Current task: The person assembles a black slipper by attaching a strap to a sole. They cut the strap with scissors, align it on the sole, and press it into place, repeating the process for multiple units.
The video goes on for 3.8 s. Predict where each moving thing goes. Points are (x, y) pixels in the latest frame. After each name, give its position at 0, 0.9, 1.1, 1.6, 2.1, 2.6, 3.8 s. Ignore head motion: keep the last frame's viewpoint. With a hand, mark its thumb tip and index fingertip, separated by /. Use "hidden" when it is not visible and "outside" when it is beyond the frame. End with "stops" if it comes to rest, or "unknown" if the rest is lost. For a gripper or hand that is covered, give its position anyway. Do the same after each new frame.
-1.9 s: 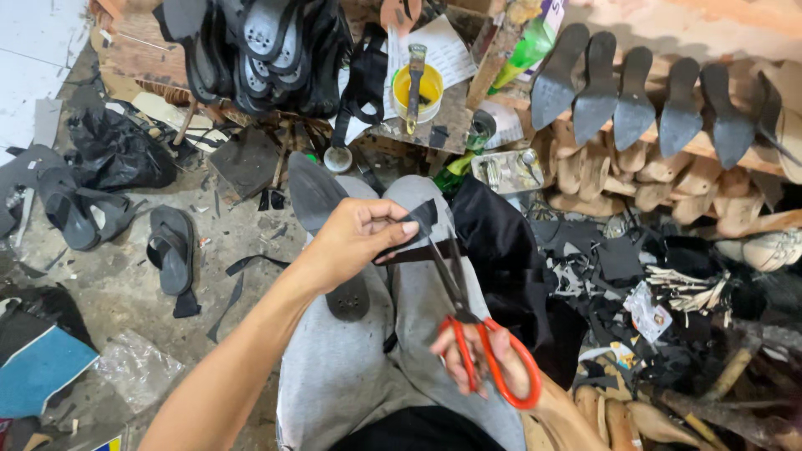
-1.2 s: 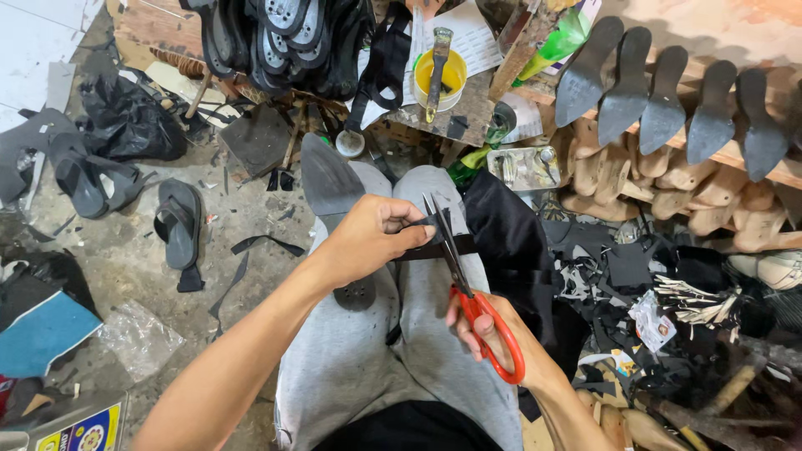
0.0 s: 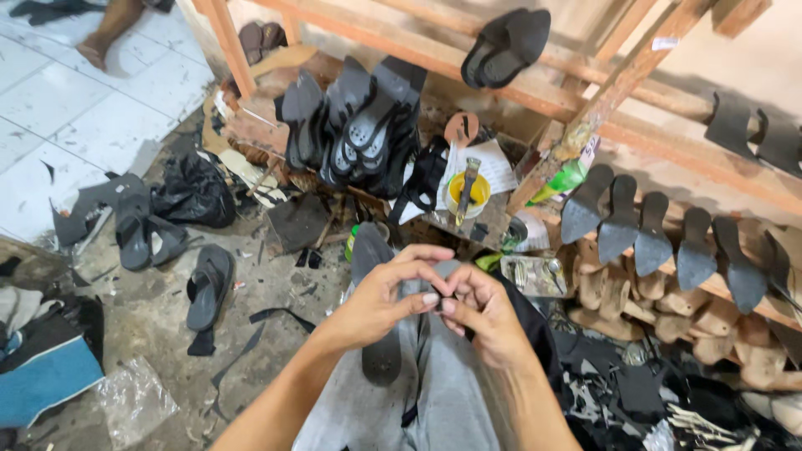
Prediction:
black pointed slipper sole: (377, 307) (401, 245) (400, 247) (398, 251) (406, 272) (376, 250) (357, 232)
long black strap: (439, 301) (437, 265) (435, 268) (436, 270) (456, 277) (439, 277) (429, 276)
left hand: (436, 304)/(441, 293) (392, 240)/(379, 208) (392, 240)/(383, 213) (393, 241)/(379, 213) (405, 262)/(380, 218) (362, 222)/(398, 213) (363, 218)/(393, 233)
right hand: (442, 301)/(446, 288) (439, 280)/(444, 261) (437, 283)/(441, 262) (431, 280)/(432, 264) (431, 261)/(436, 262) (427, 291)/(426, 270) (436, 302)/(435, 282)

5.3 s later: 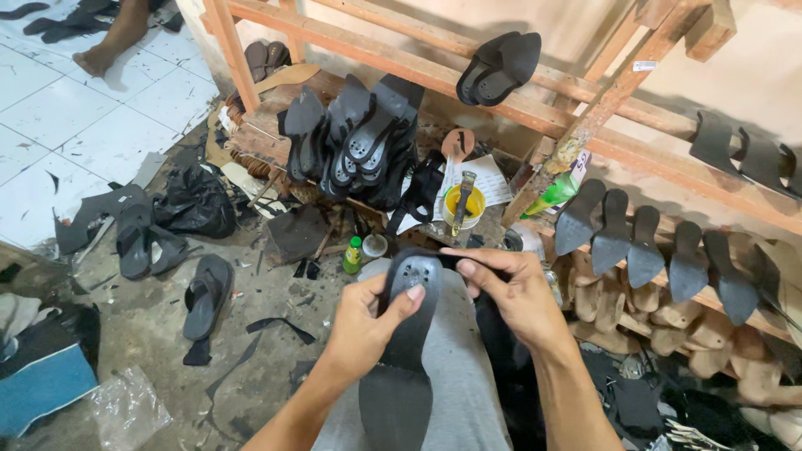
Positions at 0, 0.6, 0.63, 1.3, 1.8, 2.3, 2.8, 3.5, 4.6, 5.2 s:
red-handled scissors: hidden hidden hidden hidden hidden hidden hidden hidden (448, 405) (429, 373)
black pointed slipper sole: (401, 351) (399, 338) (399, 338) (389, 329) (389, 329) (382, 318) (387, 306) (408, 301) (373, 289) (365, 304)
long black strap: (449, 261) (425, 296) (424, 297) (412, 310) (415, 315) (423, 307) (425, 298) (445, 287) (437, 286) (442, 296)
left hand: (415, 296)/(421, 297) (387, 265)/(395, 269) (387, 265)/(395, 269) (364, 258)/(410, 274) (365, 254)/(399, 282) (351, 248)/(386, 270) (359, 266)/(375, 263) (417, 301)/(424, 281) (395, 275)/(398, 258) (385, 298)/(387, 272)
right hand: (458, 270)/(446, 253) (429, 319)/(426, 292) (428, 319)/(426, 292) (413, 326)/(410, 313) (423, 331)/(426, 333) (435, 317)/(432, 327) (429, 322)/(424, 296) (479, 298)/(444, 271) (444, 417)/(424, 429) (408, 392)/(422, 382)

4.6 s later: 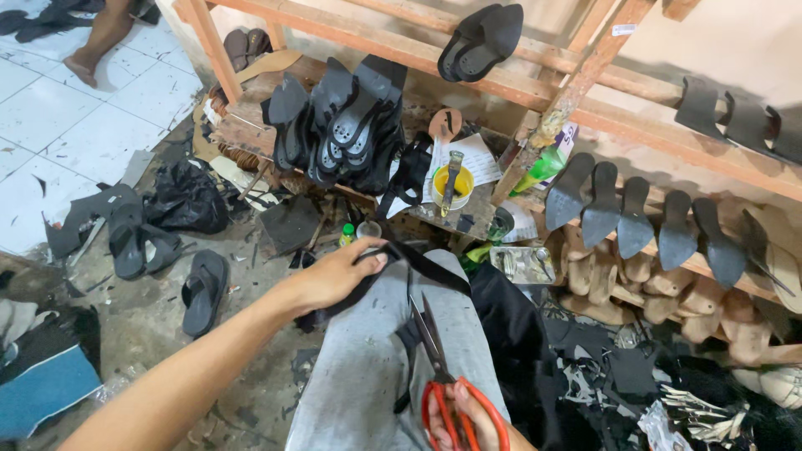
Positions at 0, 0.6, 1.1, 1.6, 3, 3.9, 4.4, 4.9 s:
red-handled scissors: (445, 381) (424, 351) (427, 346) (425, 341) hidden hidden hidden hidden
black pointed slipper sole: (366, 273) (358, 288) (364, 293) (365, 294) (400, 264) (591, 349) (686, 415) outside
long black strap: (429, 267) (434, 277) (446, 280) (451, 288) (485, 310) stops
left hand: (387, 258)/(389, 241) (377, 281)/(379, 256) (381, 286)/(382, 264) (378, 287)/(381, 258) (404, 260)/(416, 240) (601, 331)/(621, 316) (708, 390)/(745, 387) (712, 449)/(746, 439)
right hand: (440, 392)/(422, 406) (404, 370)/(418, 361) (404, 371)/(435, 340) (406, 372)/(438, 339) (407, 428)/(405, 416) (607, 350)/(613, 348) (715, 413)/(720, 409) outside

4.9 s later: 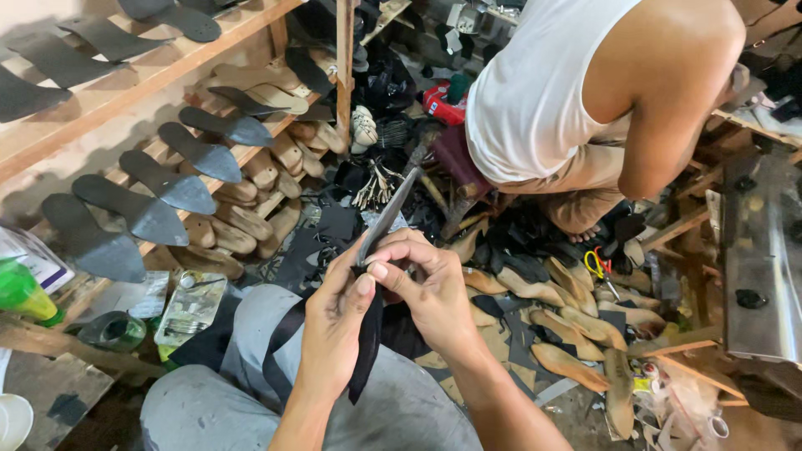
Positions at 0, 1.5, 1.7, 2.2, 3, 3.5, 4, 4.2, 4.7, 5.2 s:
black pointed slipper sole: (373, 278) (340, 359) (299, 371) (186, 433) outside outside outside outside outside outside
left hand: (370, 278)/(370, 241) (312, 341)/(320, 365) (277, 359)/(293, 340) (198, 427)/(178, 412) outside outside outside outside outside outside
right hand: (376, 267)/(375, 265) (328, 302)/(315, 294) (285, 321)/(275, 313) (136, 394)/(109, 377) outside outside outside outside outside outside

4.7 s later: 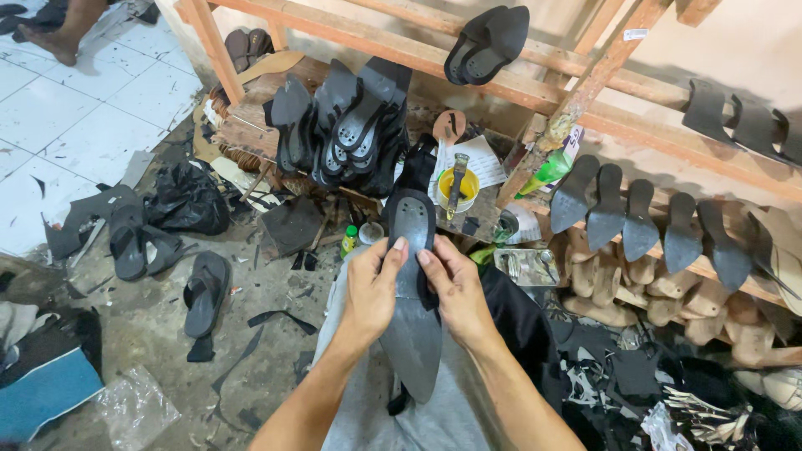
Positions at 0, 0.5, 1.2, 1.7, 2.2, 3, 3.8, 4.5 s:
black pointed slipper sole: (411, 294) (406, 240) (413, 281) (410, 277) (416, 272) (380, 252) (388, 323) (402, 297)
left hand: (400, 245)/(404, 260) (406, 256)/(394, 248) (407, 248)/(406, 223) (402, 241)/(399, 217) (411, 242)/(401, 216) (371, 227)/(361, 201) (404, 292)/(406, 296) (388, 255)/(395, 248)
right hand: (421, 253)/(413, 236) (445, 268)/(438, 255) (439, 257)/(424, 271) (429, 273)/(412, 284) (438, 250)/(419, 262) (417, 295)/(405, 304) (419, 245)/(424, 255) (409, 224)/(399, 221)

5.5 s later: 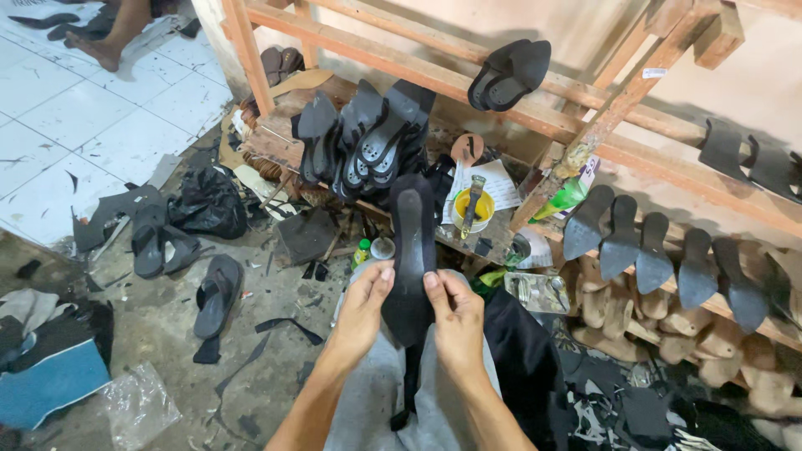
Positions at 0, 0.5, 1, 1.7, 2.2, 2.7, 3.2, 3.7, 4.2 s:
black pointed slipper sole: (411, 263) (402, 281) (426, 295) (411, 264) (404, 257) (420, 280) (408, 261) (495, 141) (532, 81)
left hand: (391, 271)/(408, 266) (392, 251)/(400, 239) (424, 283)/(415, 247) (422, 269)/(415, 215) (392, 247)/(394, 223) (420, 269)/(413, 245) (379, 255)/(395, 257) (385, 290)/(397, 277) (404, 322)/(414, 302)
right hand: (427, 275)/(419, 285) (419, 297)/(412, 295) (452, 255)/(443, 251) (462, 282)/(443, 272) (437, 295)/(436, 304) (440, 271)/(436, 271) (418, 303)/(428, 259) (473, 219)/(498, 176) (497, 160)/(500, 146)

